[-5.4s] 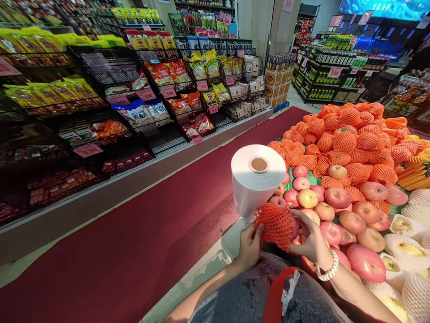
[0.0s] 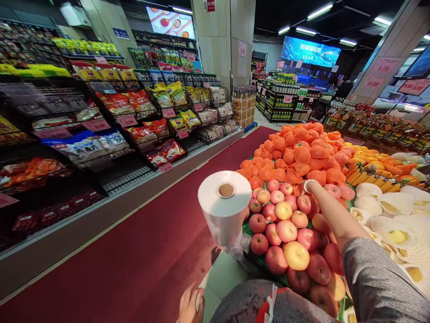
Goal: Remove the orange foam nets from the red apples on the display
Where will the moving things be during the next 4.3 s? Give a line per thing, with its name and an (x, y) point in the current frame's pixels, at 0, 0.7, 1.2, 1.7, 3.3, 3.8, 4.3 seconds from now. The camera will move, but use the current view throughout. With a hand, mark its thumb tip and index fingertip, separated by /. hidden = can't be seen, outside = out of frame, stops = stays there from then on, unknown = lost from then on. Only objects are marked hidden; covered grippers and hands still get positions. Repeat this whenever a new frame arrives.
red apple: hidden (322, 208) (295, 265) (302, 276) hidden hidden hidden
orange foam net: hidden (321, 210) (291, 263) (298, 274) (266, 286) (261, 288) (265, 267)
left hand: (199, 291)/(205, 291) (222, 281)/(226, 277) (282, 262)/(284, 250) unknown

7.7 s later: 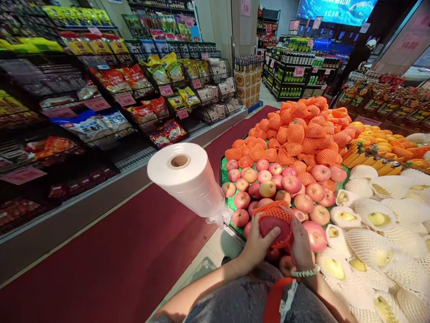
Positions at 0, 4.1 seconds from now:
left hand: (280, 229)/(271, 213) (261, 247)/(256, 223)

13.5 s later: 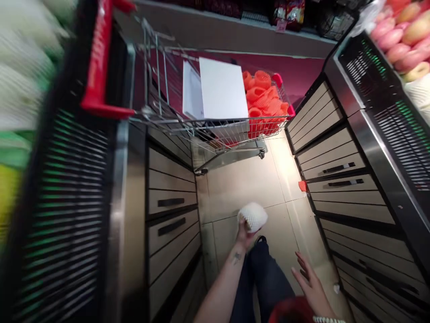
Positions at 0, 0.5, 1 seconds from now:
yellow pear in white foam net: (252, 216) (400, 228) outside
left hand: (245, 211)/(250, 211) outside/(363, 194) (429, 126)/(378, 147)
right hand: (293, 266)/(294, 252) outside/(393, 209) outside

